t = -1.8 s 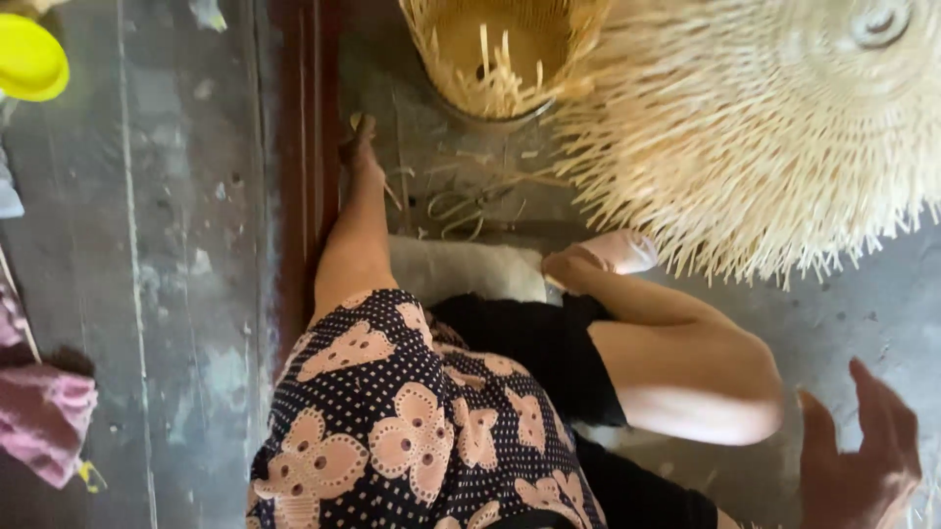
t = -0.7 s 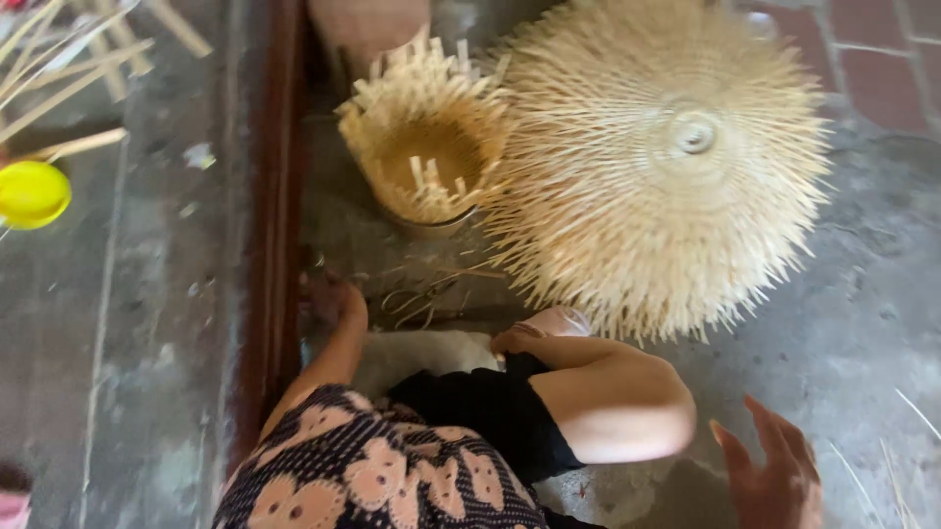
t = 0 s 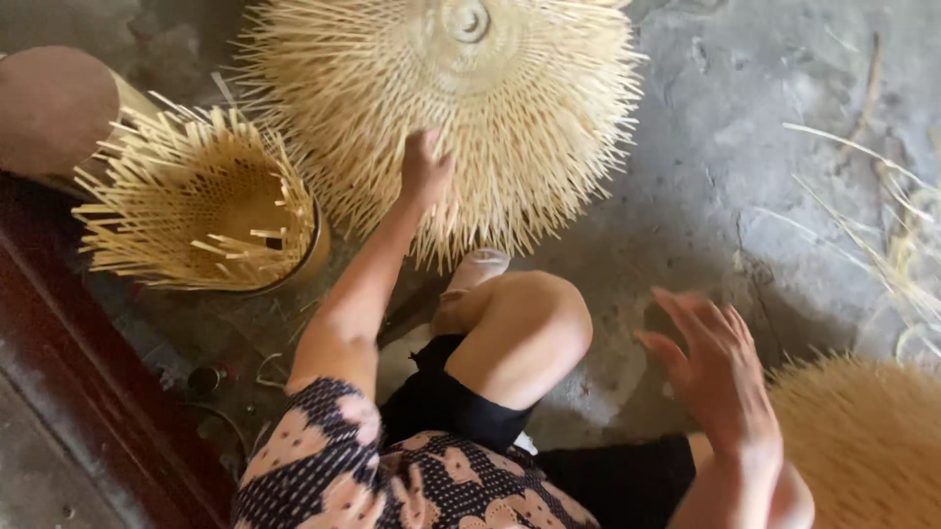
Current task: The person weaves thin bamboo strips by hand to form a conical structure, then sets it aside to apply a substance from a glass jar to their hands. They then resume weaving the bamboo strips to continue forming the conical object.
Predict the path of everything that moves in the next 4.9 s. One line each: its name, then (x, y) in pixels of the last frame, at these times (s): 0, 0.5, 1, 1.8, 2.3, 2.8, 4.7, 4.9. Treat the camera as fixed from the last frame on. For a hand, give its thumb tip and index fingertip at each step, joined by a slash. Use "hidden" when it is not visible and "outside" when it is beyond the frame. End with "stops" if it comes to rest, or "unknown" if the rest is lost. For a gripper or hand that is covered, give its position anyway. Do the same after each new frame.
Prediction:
woven bamboo cone with long loose strips: (206, 206) (206, 206) (206, 206) (181, 174) (690, 160) (743, 257) (722, 254) (722, 254)
round woven bamboo piece with radiating spokes: (456, 59) (456, 59) (456, 59) (456, 59) (456, 59) (406, 57) (296, 105) (210, 169)
left hand: (454, 150)/(437, 126) (348, 260)/(320, 259) (257, 257)/(223, 259) (288, 257)/(226, 255) (292, 254)/(243, 242) (399, 118)/(369, 108) unknown
right hand: (649, 337)/(665, 290) (669, 330)/(685, 287) (410, 218)/(397, 142) (296, 210)/(277, 199) (705, 185)/(727, 179) (733, 267)/(767, 271) outside (437, 89)/(425, 74)

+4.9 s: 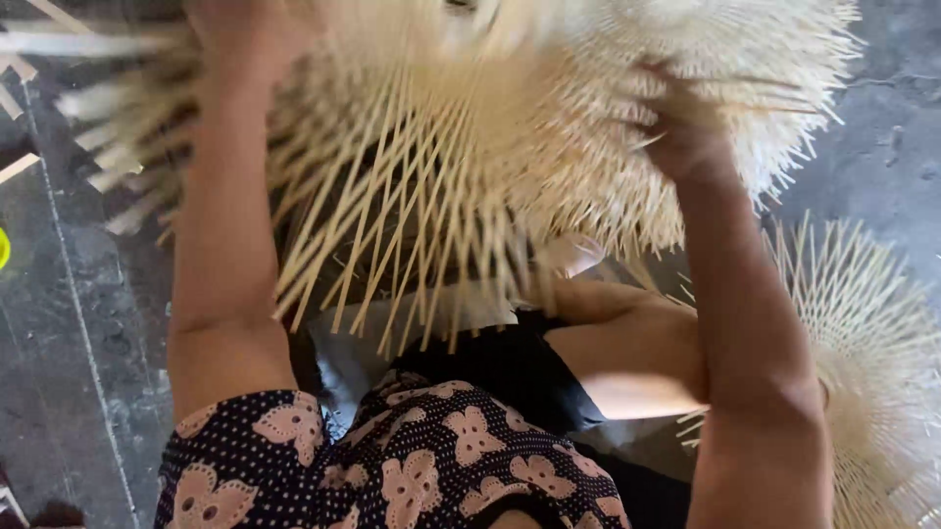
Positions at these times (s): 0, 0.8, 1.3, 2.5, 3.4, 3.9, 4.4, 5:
woven bamboo cone with long loose strips: (841, 360) (841, 360) (841, 360) (851, 419) outside outside (877, 485) (843, 465)
round woven bamboo piece with radiating spokes: (426, 88) (382, 103) (376, 110) (459, 123) (658, 216) stops
left hand: (296, 10)/outside (465, 136)/(462, 62) (438, 119)/(424, 86) (435, 115)/(448, 94) (578, 242)/(593, 235) outside outside outside
right hand: (657, 82)/(639, 61) (576, 166)/(565, 172) (600, 170)/(604, 147) (864, 452)/(870, 456) outside outside outside outside

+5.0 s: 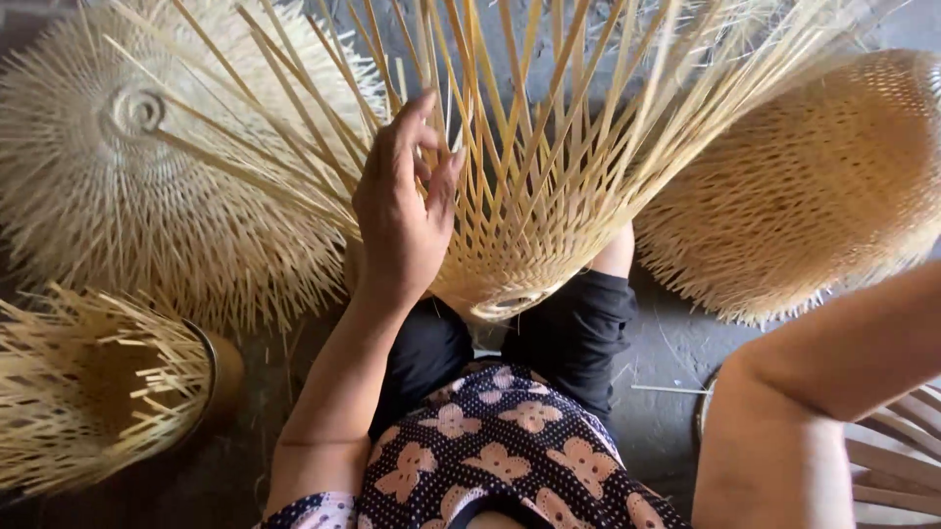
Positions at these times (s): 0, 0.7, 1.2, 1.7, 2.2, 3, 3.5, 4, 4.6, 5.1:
woven bamboo cone with long loose strips: (522, 220) (508, 227) (503, 235) (511, 230) (532, 236) (544, 232) (549, 234) (552, 245) (559, 239) (576, 235)
left hand: (458, 154)/(426, 98) (502, 192)/(481, 147) (507, 205)/(492, 157) (505, 189)/(497, 142) (510, 190)/(513, 157) (527, 188)/(527, 159) (530, 171)/(535, 168) (533, 170)/(519, 131) (548, 178)/(546, 159) (553, 185)/(558, 164)
right hand: (655, 136)/(646, 84) (526, 180)/(536, 148) (520, 204)/(521, 154) (532, 194)/(538, 180) (554, 196)/(560, 169) (560, 178)/(578, 172) (558, 181)/(579, 164) (553, 205)/(570, 200) (587, 213)/(607, 191) (565, 245)/(579, 211)

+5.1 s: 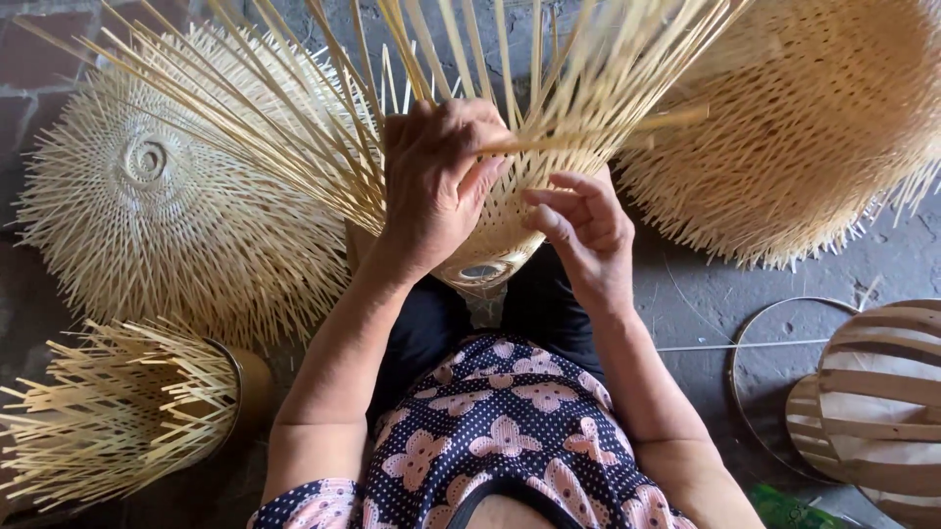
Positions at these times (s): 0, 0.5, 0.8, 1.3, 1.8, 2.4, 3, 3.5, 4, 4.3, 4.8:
woven bamboo cone with long loose strips: (512, 203) (521, 207) (519, 213) (512, 209) (532, 216) (524, 213) (505, 216) (539, 234) (512, 231) (525, 223) (511, 214)
left hand: (514, 156)/(505, 134) (520, 165)/(497, 132) (521, 173)/(495, 109) (531, 167)/(519, 109) (529, 160)/(530, 130) (530, 170)/(527, 121) (504, 177)/(509, 155) (519, 192)/(525, 174) (497, 172)/(487, 160) (497, 170)/(514, 155) (506, 155)/(500, 143)
right hand: (541, 216)/(552, 179) (553, 174)/(575, 152) (538, 188)/(543, 171) (539, 178)/(550, 169) (549, 170)/(555, 161) (551, 171)/(554, 157) (534, 160)/(535, 149) (540, 177)/(550, 106) (520, 173)/(532, 149) (525, 159)/(527, 143) (530, 140)/(527, 112)

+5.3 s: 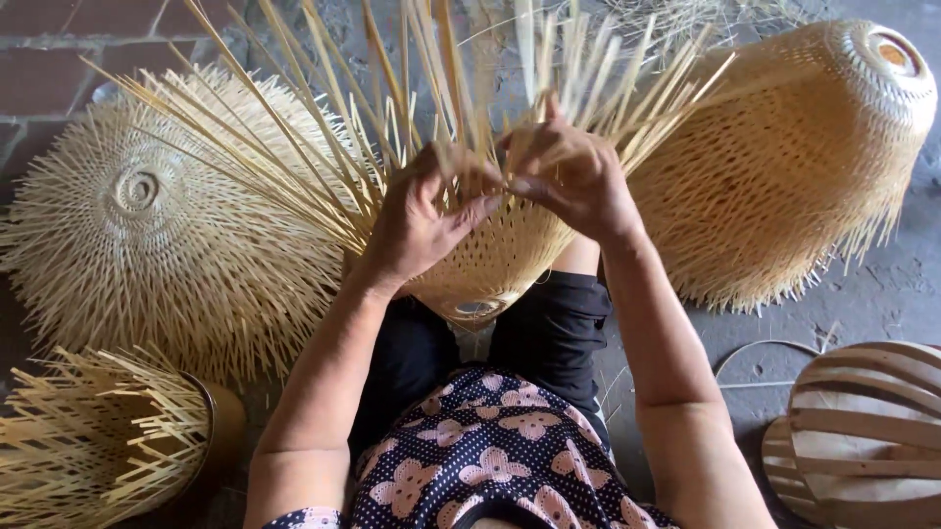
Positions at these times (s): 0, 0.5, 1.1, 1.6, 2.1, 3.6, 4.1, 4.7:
woven bamboo cone with long loose strips: (500, 242) (508, 238) (507, 231) (506, 241) (502, 236) (492, 208) (509, 225) (498, 235)
left hand: (500, 196)/(487, 179) (501, 189)/(492, 182) (488, 188)/(484, 185) (496, 197)/(488, 198) (478, 188)/(479, 191) (445, 180)/(429, 179) (483, 196)/(455, 182) (485, 188)/(457, 182)
right hand: (503, 184)/(511, 162) (500, 165)/(514, 160) (504, 159)/(525, 152) (484, 163)/(493, 151) (491, 150)/(491, 116) (575, 108)/(586, 105) (526, 151)/(523, 130) (511, 153)/(506, 126)

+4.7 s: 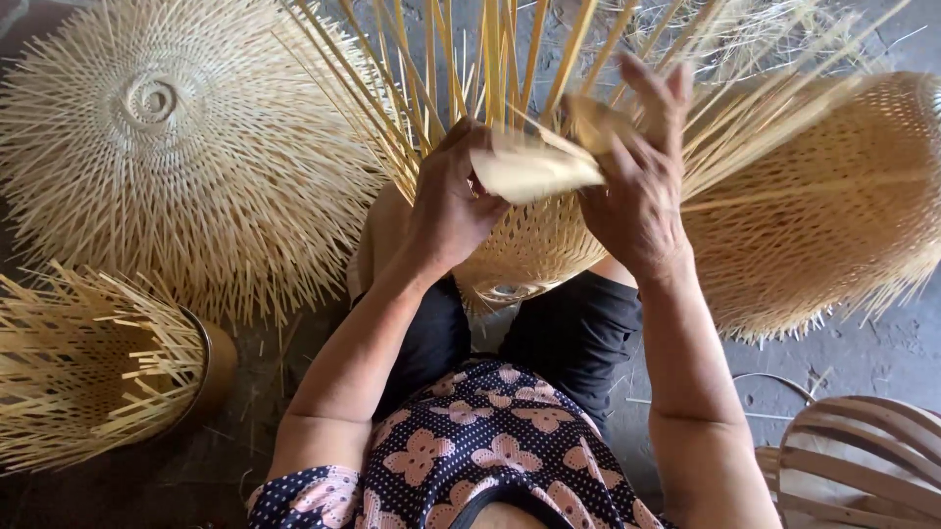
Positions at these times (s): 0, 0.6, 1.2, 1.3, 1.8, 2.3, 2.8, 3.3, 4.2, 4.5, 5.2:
woven bamboo cone with long loose strips: (537, 232) (535, 233) (534, 230) (538, 231) (527, 234) (528, 239) (546, 232) (533, 239) (547, 240) stops
left hand: (532, 182)/(506, 170) (534, 192)/(520, 181) (521, 184)/(504, 161) (524, 187)/(507, 185) (504, 177)/(498, 157) (496, 175)/(498, 140) (521, 175)/(515, 173) (530, 178)/(532, 149) (539, 191)/(542, 182) (550, 188)/(549, 176) (520, 170)/(551, 140)
right hand: (567, 152)/(572, 124) (544, 156)/(552, 115) (547, 148)/(548, 110) (539, 152)/(550, 103) (532, 154)/(545, 129) (522, 165)/(522, 137) (539, 160)/(542, 146) (537, 191)/(553, 170) (554, 182)/(572, 142) (576, 171)/(574, 133) (553, 176)/(579, 128)

